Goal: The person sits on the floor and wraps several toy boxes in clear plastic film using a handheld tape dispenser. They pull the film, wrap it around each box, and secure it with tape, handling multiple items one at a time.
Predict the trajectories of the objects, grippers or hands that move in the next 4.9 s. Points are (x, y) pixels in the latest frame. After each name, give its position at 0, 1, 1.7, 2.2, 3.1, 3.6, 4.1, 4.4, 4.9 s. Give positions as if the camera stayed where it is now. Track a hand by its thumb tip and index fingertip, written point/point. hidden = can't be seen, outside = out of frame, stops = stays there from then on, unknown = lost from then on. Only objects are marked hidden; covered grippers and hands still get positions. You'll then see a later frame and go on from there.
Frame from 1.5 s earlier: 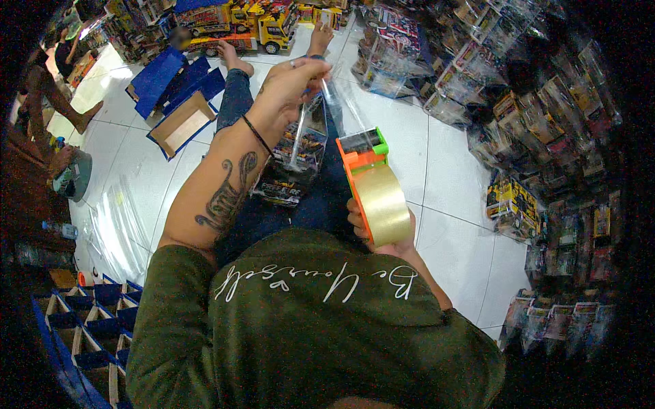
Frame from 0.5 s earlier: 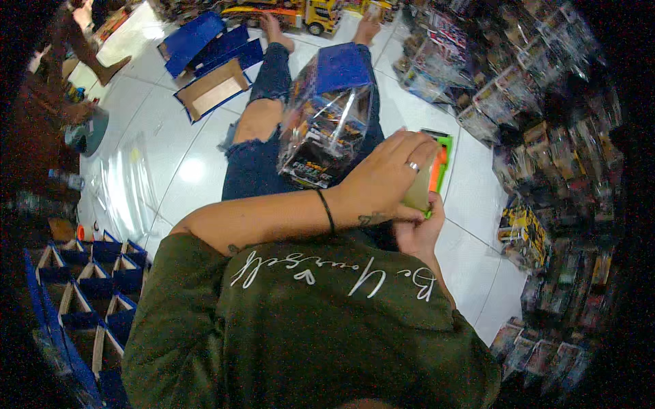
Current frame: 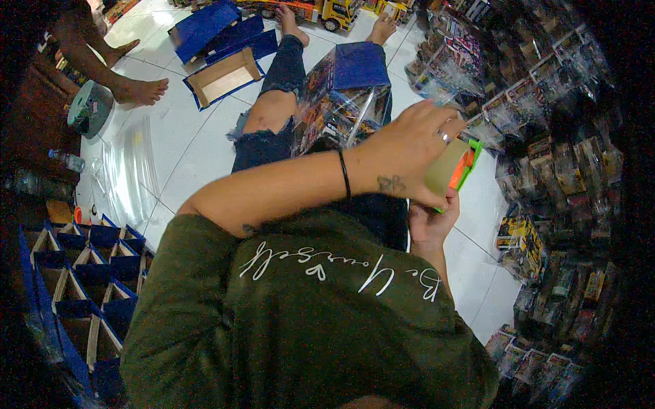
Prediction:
orange and green tape dispenser: (455, 169) (435, 188) stops
wrapped black toy truck with blue roof: (343, 102) (343, 102) (342, 99) (324, 35) (154, 5) outside hidden hidden hidden
left hand: (439, 205)/(469, 130) (278, 105)/(272, 91) (325, 91)/(314, 90) (268, 35)/(257, 15) (268, 75)/(261, 67) (298, 18)/(279, 11) (308, 81)/(292, 63) (352, 123)/(341, 101) (309, 124)/(303, 109)
right hand: (439, 189)/(428, 170) (444, 177)/(449, 183) (387, 74)/(363, 79) (353, 41)/(333, 44) (140, 25)/(143, 28) (211, 10)/outside (458, 122)/(459, 117) (481, 249)/(482, 249) (485, 249)/(491, 248)

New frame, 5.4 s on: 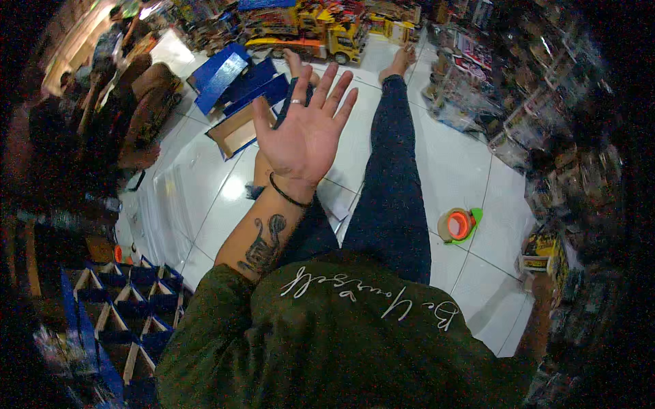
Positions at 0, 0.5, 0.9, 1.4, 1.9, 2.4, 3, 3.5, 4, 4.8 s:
yellow Batman toy truck in clear plastic: (545, 256) (528, 262) (530, 260) (545, 232) (399, 152) (300, 151) (254, 160) (274, 151) (272, 143) (285, 154)
left hand: (252, 97)/(313, 69) (241, 123)/(264, 118) (239, 170)/(252, 164) (376, 195)/(372, 140) (303, 131)/(284, 98) (178, 134)/(193, 141) (163, 135)/(180, 149) (163, 123)/(185, 134) (166, 112)/(182, 118) (49, 86)/(45, 87)
right hand: (529, 260)/(535, 250) (487, 260)/(493, 246) (508, 277)/(511, 276) (621, 192)/(611, 200) unknown

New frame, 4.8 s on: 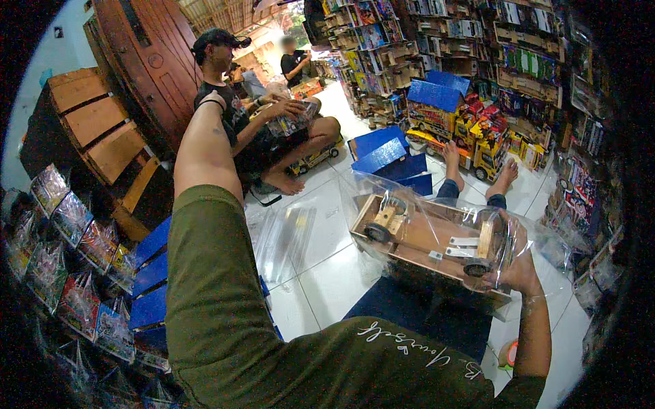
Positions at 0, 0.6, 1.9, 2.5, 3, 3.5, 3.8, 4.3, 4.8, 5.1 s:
yellow Batman toy truck in clear plastic: (432, 243) (431, 246) (442, 244) (444, 245) (445, 242) (444, 246) (458, 213) (467, 261) (451, 258) (442, 245)
left hand: (233, 78)/(227, 76) (313, 144)/(320, 124) (353, 172)/(351, 184) (325, 121)/(323, 111) (360, 163)/(369, 133) (367, 189)/(357, 190) (358, 189)/(354, 190) (481, 264)/(488, 241) (417, 220)/(429, 219) (389, 205)/(396, 205)
right hand: (477, 284)/(504, 213) (476, 283)/(504, 212) (496, 278)/(515, 210) (498, 278)/(515, 209) (509, 272)/(517, 212) (577, 229)/(563, 229) (601, 126)/(596, 120) (439, 215)/(462, 217) (469, 257)/(461, 210) (509, 193)/(510, 183)

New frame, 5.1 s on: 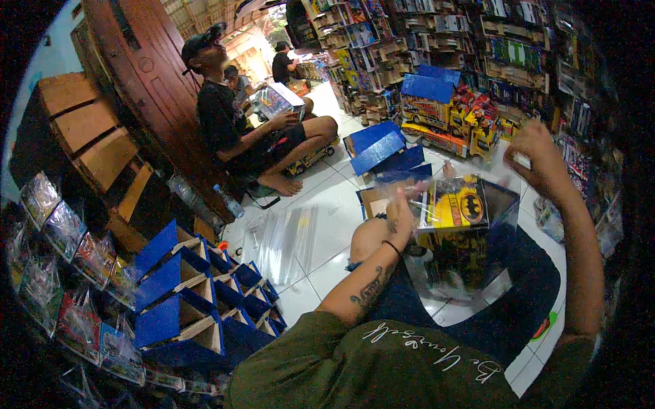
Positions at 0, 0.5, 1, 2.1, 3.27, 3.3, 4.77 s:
yellow Batman toy truck in clear plastic: (455, 227) (430, 218) (431, 220) (444, 218) (449, 211) (449, 210) (496, 219)
left hand: (397, 195)/(402, 195) (352, 192)/(372, 191) (343, 195)/(358, 190) (359, 188)/(377, 186) (386, 183)/(398, 186) (386, 183)/(398, 187) (515, 173)/(513, 126)
right hand: (516, 168)/(517, 159) (487, 220)/(486, 224) (510, 211)/(489, 214) (511, 210)/(506, 219) (494, 168)/(494, 169) (493, 168)/(493, 170) (567, 145)/(568, 145)

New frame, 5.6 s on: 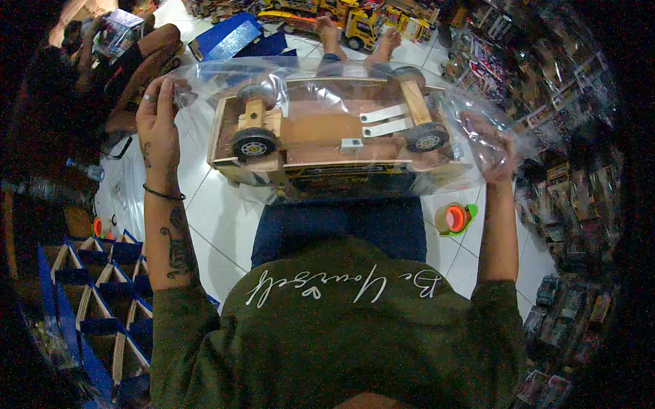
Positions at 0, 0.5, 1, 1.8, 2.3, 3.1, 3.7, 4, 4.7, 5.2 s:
yellow Batman toy truck in clear plastic: (333, 138) (319, 143) (326, 139) (353, 181) (362, 187) (365, 185) (365, 182) (364, 182) (363, 182) (363, 191)
left hand: (171, 82)/(185, 80) (170, 84)/(189, 95) (164, 71)/(177, 76) (238, 155)/(229, 138) (324, 160)/(336, 126) (360, 203)/(366, 194) (357, 211)/(364, 198) (352, 215)/(360, 199) (320, 226)/(322, 207) (238, 281)/(232, 254)
right hand: (501, 133)/(478, 123) (432, 155)/(431, 69) (436, 159)/(443, 77) (433, 239)/(434, 218) (427, 259)/(430, 247) (461, 208)/(465, 192) (389, 215)/(385, 199) (386, 210)/(385, 201) (440, 196)/(442, 174) (469, 270)/(469, 268)

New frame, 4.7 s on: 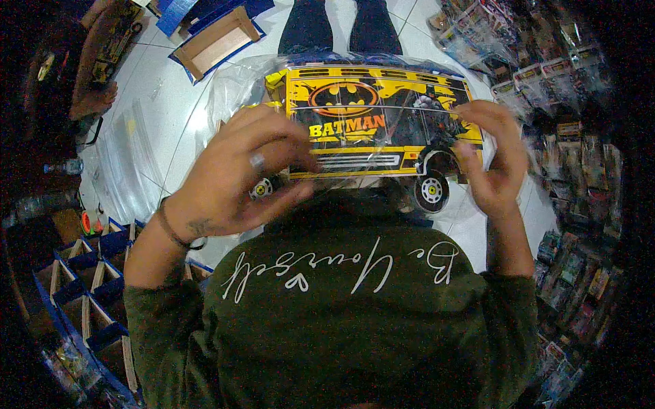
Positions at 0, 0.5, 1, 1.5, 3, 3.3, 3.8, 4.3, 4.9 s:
yellow Batman toy truck in clear plastic: (356, 128) (357, 136) (356, 166) (338, 114) (356, 109) (341, 93) (345, 80) (322, 76) (325, 93)
left hand: (302, 191)/(301, 167) (223, 256)/(209, 229) (148, 236)/(147, 231) (87, 86)/(107, 83) (325, 13)/(299, 8) (306, 24)/(295, 14) outside outside (101, 86)/(91, 102)
right hand: (456, 145)/(459, 117) (480, 227)/(480, 224) (515, 205)/(506, 196) (585, 100)/(568, 89) (466, 149)/(482, 36) (434, 129)/(456, 25) (436, 92)/(444, 4) (465, 105)/(455, 15) (544, 92)/(528, 89)

